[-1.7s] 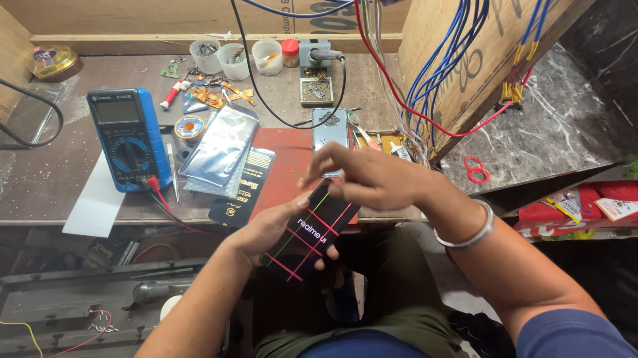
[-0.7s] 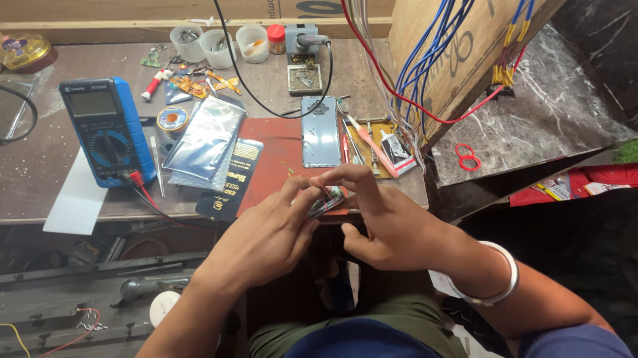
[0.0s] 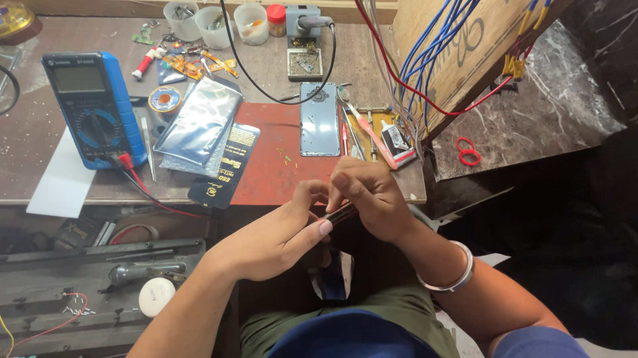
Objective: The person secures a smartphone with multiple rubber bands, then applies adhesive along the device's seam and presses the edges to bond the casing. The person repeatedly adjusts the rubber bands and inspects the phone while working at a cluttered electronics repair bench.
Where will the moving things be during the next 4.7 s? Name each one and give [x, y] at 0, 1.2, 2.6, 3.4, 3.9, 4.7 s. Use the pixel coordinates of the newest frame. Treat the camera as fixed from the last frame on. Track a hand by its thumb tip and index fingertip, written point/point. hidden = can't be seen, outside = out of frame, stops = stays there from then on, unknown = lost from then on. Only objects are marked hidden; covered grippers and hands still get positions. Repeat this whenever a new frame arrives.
smartphone wrapped in rubber bands: [334, 219] [298, 221] [264, 161] [258, 154] [268, 155] [287, 164]
left hand: [328, 224]/[327, 200] [274, 188]/[312, 181] [248, 145]/[262, 131] [189, 174]/[250, 122] [188, 175]/[249, 109] [200, 175]/[278, 118]
right hand: [341, 179]/[336, 208] [344, 184]/[358, 182] [321, 189]/[327, 181] [317, 216]/[332, 191] [338, 200]/[345, 186] [321, 217]/[317, 195]

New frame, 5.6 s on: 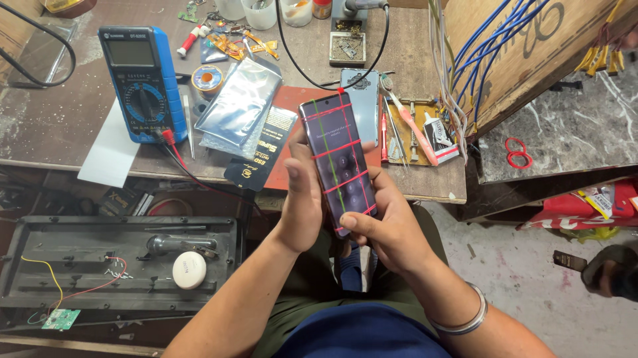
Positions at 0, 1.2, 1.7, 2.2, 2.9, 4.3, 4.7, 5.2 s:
smartphone wrapped in rubber bands: [339, 162] [345, 160] [344, 164] [345, 166] [339, 225] [316, 210] [309, 203] [296, 170]
left hand: [290, 167]/[328, 116] [340, 180]/[317, 138] [345, 184]/[316, 139] [348, 189]/[314, 136] [258, 161]/[349, 189] [283, 200]/[320, 171] [275, 196]/[324, 175] [260, 148]/[309, 134]
right hand: [342, 216]/[346, 175] [370, 201]/[344, 186] [371, 204]/[337, 185] [372, 210]/[341, 184] [394, 246]/[360, 207] [343, 230]/[353, 208] [362, 221]/[370, 201] [517, 147]/[526, 143]

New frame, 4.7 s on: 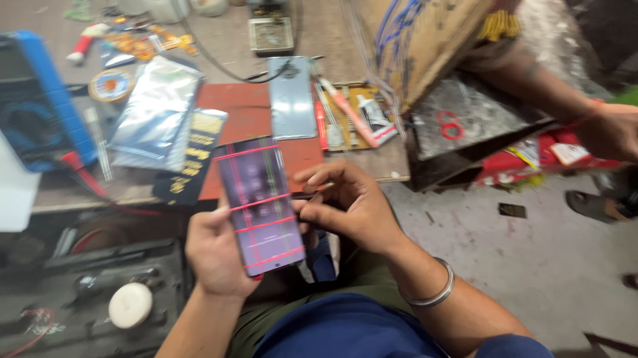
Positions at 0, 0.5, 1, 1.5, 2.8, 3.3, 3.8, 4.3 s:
smartphone wrapped in rubber bands: [259, 206] [237, 174] [257, 180] [287, 205] [299, 233] [319, 243] [291, 227] [288, 225]
red rubber band: [448, 119] [446, 120] [452, 79] [327, 182] [350, 206] [320, 236] [290, 199] [284, 200]
left hand: [220, 205]/[270, 174] [191, 157]/[246, 133] [235, 169]/[270, 138] [269, 200]/[308, 156] [286, 233]/[311, 202] [307, 261]/[312, 236] [263, 201]/[313, 189] [250, 193]/[313, 198]
right hand: [316, 215]/[320, 193] [453, 116]/[460, 111] [457, 76]/[468, 76] [335, 180]/[340, 174] [414, 190]/[411, 156] [344, 263]/[310, 225] [366, 176]/[372, 165] [324, 206]/[325, 193]

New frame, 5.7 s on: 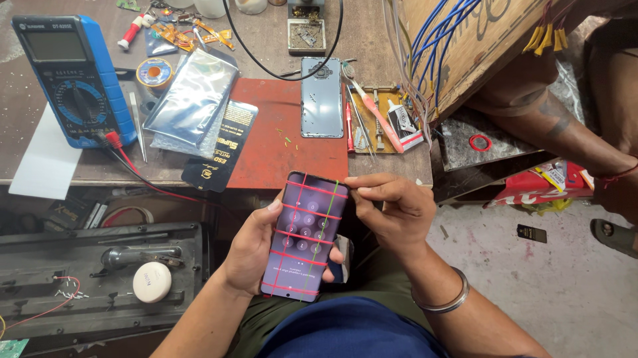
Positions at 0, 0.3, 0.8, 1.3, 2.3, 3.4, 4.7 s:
smartphone wrapped in rubber bands: [304, 237] [308, 240] [309, 247] [311, 247] [304, 211] [343, 240] [295, 189]
red rubber band: [310, 213] [314, 222] [318, 230] [319, 232] [304, 183] [335, 274] [297, 225]
left hand: [277, 200]/[320, 192] [280, 211]/[325, 196] [288, 220]/[329, 208] [289, 222]/[329, 210] [271, 178]/[317, 177] [288, 216]/[351, 217] [261, 195]/[307, 183]
right hand: [354, 195]/[362, 192] [369, 199]/[376, 191] [345, 221]/[361, 209] [348, 225]/[370, 212] [363, 197]/[365, 177] [364, 219]/[343, 194] [334, 221]/[338, 201]

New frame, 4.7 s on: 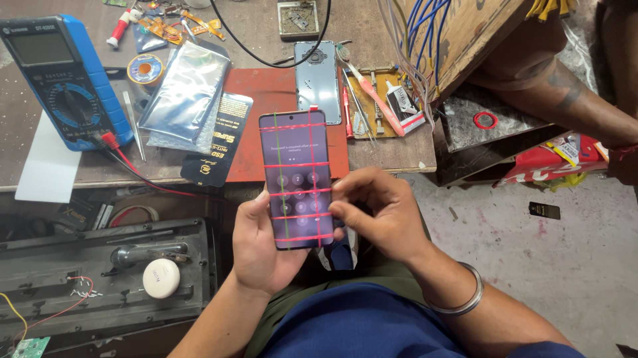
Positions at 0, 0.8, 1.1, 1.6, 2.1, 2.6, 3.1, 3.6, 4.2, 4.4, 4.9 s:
smartphone wrapped in rubber bands: [296, 180] [301, 207] [302, 207] [308, 205] [321, 200] [308, 207] [304, 206] [291, 202] [306, 215] [305, 217] [310, 209]
red rubber band: [300, 216] [304, 242] [306, 242] [309, 240] [320, 235] [308, 243] [305, 240] [294, 235] [305, 247] [303, 251] [312, 242]
left hand: [262, 187]/[308, 172] [256, 184]/[327, 186] [265, 186]/[331, 188] [269, 184]/[332, 184] [259, 187]/[326, 182] [271, 190]/[330, 190] [266, 187]/[328, 184] [253, 187]/[310, 187] [271, 192]/[328, 197] [271, 192]/[331, 202] [273, 192]/[331, 186]
right hand: [337, 209]/[341, 189] [343, 194]/[344, 187] [347, 189]/[346, 185] [350, 191]/[351, 184] [353, 186]/[355, 180] [346, 203]/[345, 194] [345, 201]/[349, 188] [347, 153]/[344, 134] [356, 165]/[365, 147] [353, 168]/[363, 149] [345, 176]/[349, 153]

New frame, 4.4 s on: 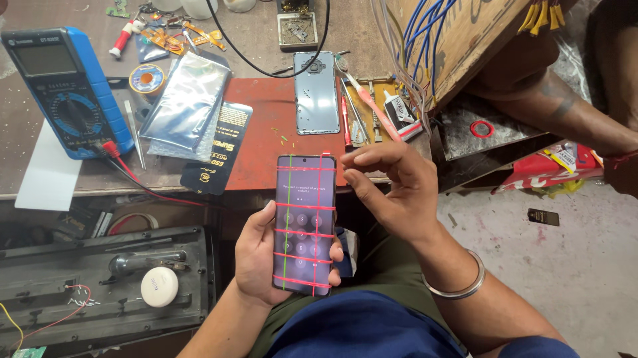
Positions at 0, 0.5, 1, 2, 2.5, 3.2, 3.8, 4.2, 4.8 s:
smartphone wrapped in rubber bands: [304, 225] [309, 217] [319, 228] [315, 230] [308, 233] [297, 242] [324, 236] [325, 236] [307, 235]
red rubber band: [302, 259] [311, 249] [320, 260] [316, 261] [310, 265] [301, 276] [319, 267] [321, 268] [308, 266]
left hand: [270, 200]/[329, 210] [272, 200]/[330, 194] [266, 183]/[337, 185] [279, 196]/[334, 201] [271, 199]/[329, 198] [259, 198]/[327, 201] [306, 213]/[331, 194] [312, 222]/[331, 196] [271, 194]/[336, 205]
right hand: [352, 175]/[361, 157] [344, 184]/[348, 161] [347, 199]/[352, 177] [341, 201]/[346, 184] [335, 201]/[339, 187] [333, 217]/[330, 198] [351, 198]/[351, 186] [350, 197]/[351, 187] [343, 205]/[344, 193]

